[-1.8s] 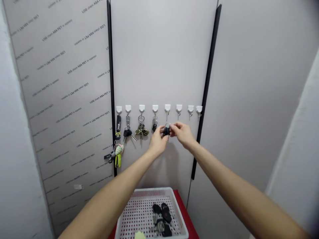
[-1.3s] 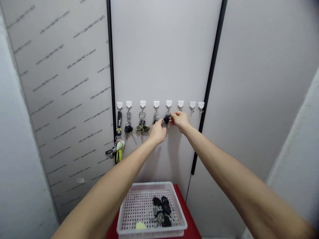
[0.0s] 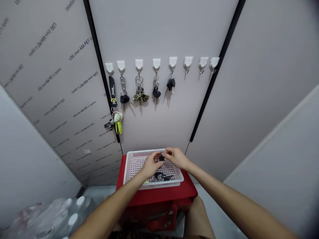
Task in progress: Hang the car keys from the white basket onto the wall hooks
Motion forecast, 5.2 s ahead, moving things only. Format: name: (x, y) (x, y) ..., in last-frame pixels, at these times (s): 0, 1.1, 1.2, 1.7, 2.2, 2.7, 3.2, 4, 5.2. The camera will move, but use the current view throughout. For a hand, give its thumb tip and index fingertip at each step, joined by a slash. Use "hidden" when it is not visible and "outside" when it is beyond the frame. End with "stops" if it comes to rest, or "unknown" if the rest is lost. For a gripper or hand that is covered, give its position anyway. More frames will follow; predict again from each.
pair of black car keys: (161, 158) (190, 75) (188, 75) (187, 76) (186, 81) stops
large bunch of black keys: (162, 177) (162, 177) (162, 177) (162, 177) (162, 177) (159, 174) (158, 166) (161, 143) (205, 71)
left hand: (163, 162)/(163, 152) (191, 84)/(188, 74) (190, 85)/(185, 76) (178, 114)/(176, 107) (158, 145)/(159, 139) (154, 170)/(157, 163) (154, 173)/(156, 164) (155, 145)/(159, 139) (204, 81)/(203, 71)
right hand: (164, 154)/(164, 157) (195, 65)/(196, 67) (192, 67)/(193, 69) (191, 66)/(193, 67) unknown

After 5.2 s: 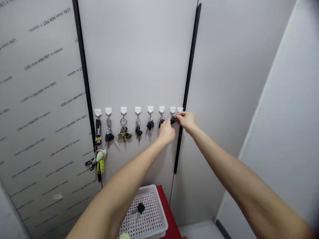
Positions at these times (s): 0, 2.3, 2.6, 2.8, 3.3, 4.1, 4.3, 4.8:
small black-headed key: (141, 208) hidden (174, 166) (187, 140) (183, 121) (179, 122) stops

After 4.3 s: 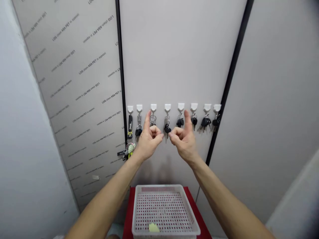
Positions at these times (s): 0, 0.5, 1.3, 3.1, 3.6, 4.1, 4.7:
black strap keychain with neon tag: (130, 144) (131, 141) (133, 135) (145, 193) (145, 202) (165, 206) (165, 206)
black keys with silver clip: (139, 130) (139, 130) (138, 125) (149, 204) (151, 197) stops
brass key bunch on rings: (153, 122) (151, 130) (152, 131) (167, 125) (179, 194) (185, 215) (185, 215)
black keys with short chain: (167, 129) (167, 129) (167, 129) (166, 119) (175, 181) (168, 212) (168, 212)
black car keys on ring: (180, 122) (180, 122) (180, 122) (180, 122) (180, 122) (180, 122) (180, 105)
pair of black car keys: (194, 121) (194, 121) (194, 121) (194, 121) (194, 121) (194, 121) (201, 102)
left hand: (164, 135)/(149, 111) (133, 131)/(126, 124) (138, 122)/(137, 123) (152, 199)/(151, 197) (147, 192)/(147, 192) (163, 171)/(159, 166) (182, 108)/(182, 111)
right hand: (171, 132)/(187, 111) (151, 127)/(155, 120) (153, 118)/(151, 123) (164, 108)/(167, 112) (172, 167)/(178, 176) (192, 144)/(191, 139) (204, 103)/(201, 101)

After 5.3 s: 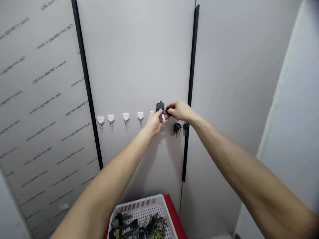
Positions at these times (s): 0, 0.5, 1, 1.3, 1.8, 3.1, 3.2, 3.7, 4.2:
black car keys on ring: (160, 108) (160, 115) (164, 121) (164, 103) (169, 101) (152, 221) (151, 223) (151, 224) hidden
pair of black car keys: (169, 112) (167, 120) (164, 129) (170, 112) (169, 111) (154, 223) (152, 226) (152, 227) hidden
large bunch of black keys: (177, 127) (177, 127) (176, 129) (176, 126) (178, 126) (165, 197) (161, 214) (159, 226) (159, 226)
small black-headed key: (186, 127) (186, 127) (186, 127) (186, 127) (186, 127) (186, 127) (186, 127) (184, 127) (192, 108)
left hand: (163, 113)/(166, 113) (162, 116)/(164, 115) (167, 122)/(169, 124) (168, 107)/(166, 109) (173, 106)/(171, 106) (146, 230)/(152, 219) (146, 235)/(152, 218) outside/(153, 215) (141, 216)/(145, 203)
right hand: (170, 112)/(166, 112) (167, 113)/(163, 111) (176, 121)/(175, 118) (175, 127)/(178, 119) (175, 125)/(178, 122) (164, 184)/(161, 189) (161, 204)/(158, 208) (182, 128)/(185, 128) (190, 111)/(188, 113)

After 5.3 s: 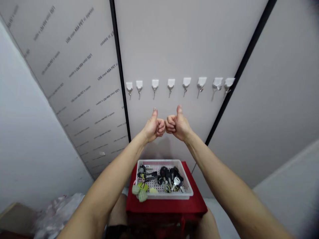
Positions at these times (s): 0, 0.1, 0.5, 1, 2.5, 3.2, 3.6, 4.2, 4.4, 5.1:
black strap keychain with neon tag: (143, 185) (143, 185) (143, 185) (143, 185) (118, 115) (127, 124) (129, 121) stops
black keys with silver clip: (142, 171) (142, 171) (142, 171) (142, 171) (142, 171) (142, 171) (146, 169) (148, 174) stops
left hand: (155, 108)/(159, 126) (154, 110)/(158, 128) (149, 116)/(152, 133) (153, 163)/(148, 166) (125, 97)/(126, 99) (127, 117)/(126, 112) (146, 168)/(148, 163) (145, 171)/(148, 172) (145, 170)/(146, 170) (150, 171)/(150, 171)
right hand: (181, 104)/(175, 123) (178, 107)/(173, 126) (169, 113)/(166, 130) (151, 157)/(156, 164) (125, 87)/(126, 88) (141, 112)/(138, 109) (160, 170)/(159, 170) (167, 170)/(164, 168) (165, 172)/(163, 172) (152, 164)/(149, 167)

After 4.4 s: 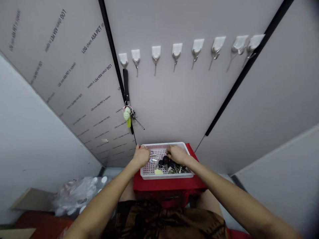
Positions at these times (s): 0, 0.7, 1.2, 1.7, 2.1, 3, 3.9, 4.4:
black keys with silver clip: (152, 158) (151, 160) (150, 108) (142, 87) (138, 90) stops
pair of black car keys: hidden hidden hidden hidden hidden (164, 156) (156, 111) (156, 75)
left hand: (149, 155)/(150, 155) (154, 155)/(154, 156) (148, 90)/(146, 92) (136, 69)/(135, 68) (144, 114)/(144, 110) (163, 158)/(163, 153) (158, 109)/(155, 106) (154, 67)/(152, 63)
right hand: (170, 155)/(167, 156) (156, 149)/(153, 152) (148, 95)/(147, 96) (137, 71)/(137, 71) (157, 114)/(154, 112) (168, 154)/(166, 155) (159, 101)/(158, 106) (156, 59)/(153, 62)

